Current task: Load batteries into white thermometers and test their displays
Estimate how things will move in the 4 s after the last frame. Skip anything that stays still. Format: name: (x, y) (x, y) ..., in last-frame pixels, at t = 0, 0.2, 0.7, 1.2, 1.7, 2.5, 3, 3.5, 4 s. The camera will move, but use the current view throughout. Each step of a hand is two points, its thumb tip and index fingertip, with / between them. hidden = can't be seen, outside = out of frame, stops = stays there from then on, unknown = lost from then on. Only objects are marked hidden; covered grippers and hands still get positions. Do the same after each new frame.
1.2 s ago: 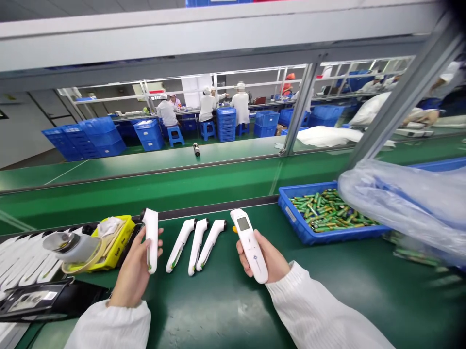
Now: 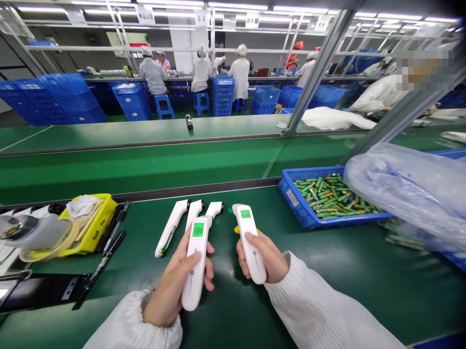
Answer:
white thermometer: (250, 243) (237, 250) (234, 254) (232, 253) (233, 252) (240, 247) (219, 254) (215, 253) (221, 254)
white thermometer: (196, 262) (205, 255) (208, 257) (207, 256) (209, 256) (195, 257) (196, 255) (195, 256) (200, 257)
left hand: (205, 246)/(202, 226) (212, 257)/(191, 220) (211, 260)/(192, 225) (210, 259)/(194, 224) (209, 259)/(192, 226) (196, 240)/(193, 222) (215, 260)/(201, 235) (214, 258)/(200, 237) (219, 266)/(202, 236)
right hand: (241, 233)/(240, 242) (225, 257)/(225, 244) (232, 257)/(221, 248) (229, 257)/(221, 247) (227, 256)/(221, 248) (237, 234)/(229, 243) (217, 272)/(213, 273) (212, 284)/(215, 286) (205, 298)/(214, 299)

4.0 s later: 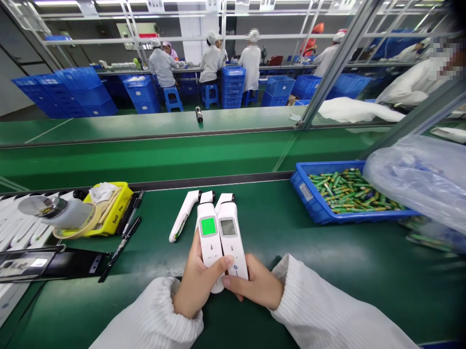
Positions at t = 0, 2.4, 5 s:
left hand: (231, 252)/(213, 225) (218, 241)/(216, 216) unknown
right hand: (217, 281)/(225, 283) (225, 278)/(214, 269) (211, 224)/(216, 215)

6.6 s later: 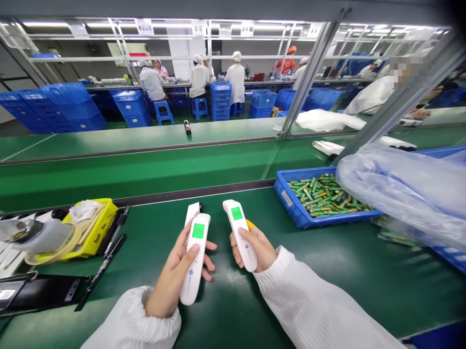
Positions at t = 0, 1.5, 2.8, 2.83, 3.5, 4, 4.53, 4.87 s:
white thermometer: (195, 257) (202, 253) (191, 255) (192, 254) (198, 255) (202, 255) (204, 252) (205, 256)
white thermometer: (241, 235) (228, 247) (213, 255) (214, 254) (219, 255) (222, 257) (227, 253) (227, 258)
left hand: (202, 241)/(201, 225) (209, 255)/(186, 220) (209, 257)/(173, 222) (209, 257)/(173, 222) (214, 260)/(182, 224) (211, 261)/(184, 222) (202, 258)/(184, 222) (202, 257)/(188, 222)
right hand: (238, 225)/(238, 232) (227, 249)/(216, 239) (211, 277)/(215, 284) (210, 277)/(215, 284) (201, 297)/(195, 282) (202, 297)/(194, 274) (208, 291)/(197, 260) (206, 292)/(197, 268)

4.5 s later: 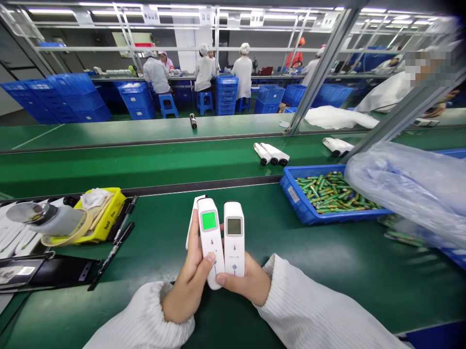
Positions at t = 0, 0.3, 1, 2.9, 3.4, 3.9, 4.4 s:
white thermometer: (211, 241) (213, 245) (205, 243) (150, 219) (151, 220) (160, 230) (108, 293)
white thermometer: (234, 243) (235, 248) (235, 242) (170, 216) (170, 221) (182, 233) (170, 313)
white thermometer: (261, 153) (261, 153) (261, 153) (212, 159) (233, 174) (248, 199) (248, 199)
white thermometer: (270, 153) (270, 153) (270, 153) (215, 151) (237, 169) (256, 192) (256, 192)
white thermometer: (279, 153) (279, 153) (279, 153) (221, 150) (239, 167) (267, 193) (267, 193)
left hand: (211, 247)/(193, 212) (211, 246)/(197, 213) (200, 237)/(190, 210) (158, 209)/(136, 207) (159, 212)/(135, 203) (176, 228)/(143, 209) (127, 282)/(114, 253)
right hand: (216, 277)/(205, 249) (214, 278)/(204, 257) (221, 257)/(225, 282) (211, 159)/(216, 154) (231, 174)/(232, 166) (207, 231)/(203, 210) (190, 289)/(183, 291)

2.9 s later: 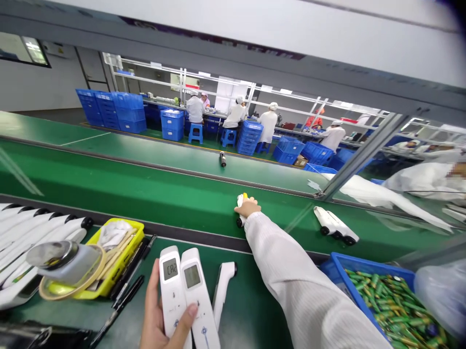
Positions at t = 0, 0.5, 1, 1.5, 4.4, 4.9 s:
white thermometer: (174, 296) (177, 303) (192, 338) outside hidden hidden
white thermometer: (222, 289) (222, 289) (222, 289) (222, 289) (222, 289) (209, 301)
white thermometer: (199, 299) (201, 313) outside outside hidden hidden
white thermometer: (240, 207) (267, 240) (287, 287) stops
white thermometer: (245, 200) (272, 234) (297, 279) stops
white thermometer: (251, 201) (273, 231) (311, 283) stops
white thermometer: (323, 221) (323, 221) (323, 221) (323, 221) outside outside
white thermometer: (334, 225) (334, 225) (334, 225) (334, 225) outside outside
white thermometer: (346, 229) (346, 229) (346, 229) (346, 229) outside outside
left hand: (191, 291)/(158, 262) (193, 299)/(161, 261) outside/(173, 283) outside/(116, 344) outside/(143, 336) (202, 335)/(204, 302)
right hand: (238, 207)/(245, 203) (264, 238)/(265, 227) (245, 345)/(238, 299) outside outside (362, 296)/(352, 276)

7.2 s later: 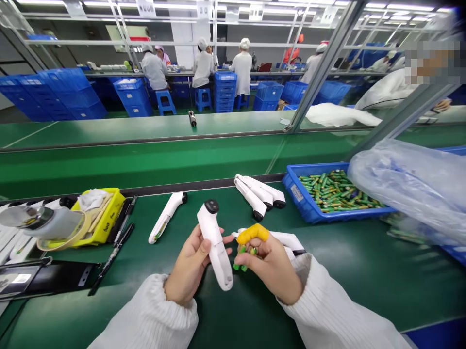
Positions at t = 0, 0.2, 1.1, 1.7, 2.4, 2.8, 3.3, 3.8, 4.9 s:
white thermometer: (250, 199) (250, 199) (250, 199) (250, 199) (250, 199) (250, 199) (243, 200) (194, 219) (201, 260)
white thermometer: (216, 245) (219, 246) (209, 233) (213, 248) (188, 213) stops
green batteries: (244, 257) (246, 256) (234, 247) (226, 263) (197, 244) (182, 235) (182, 235) hidden hidden
green batteries: hidden hidden hidden hidden hidden hidden hidden (309, 181) (214, 269)
left hand: (212, 234)/(218, 226) (216, 237)/(218, 224) (200, 227)/(203, 213) (209, 244)/(215, 222) (188, 222)/(183, 198) (228, 212)/(228, 195) (258, 214)/(253, 208) (199, 212)/(183, 193) (179, 221)/(194, 220)
right hand: (229, 254)/(241, 246) (225, 258)/(232, 257) (247, 246)/(236, 239) (219, 276)/(226, 257) (305, 194)/(302, 183) (295, 190)/(296, 187) (299, 180)/(303, 183) (299, 181)/(297, 171) (216, 272)/(213, 275)

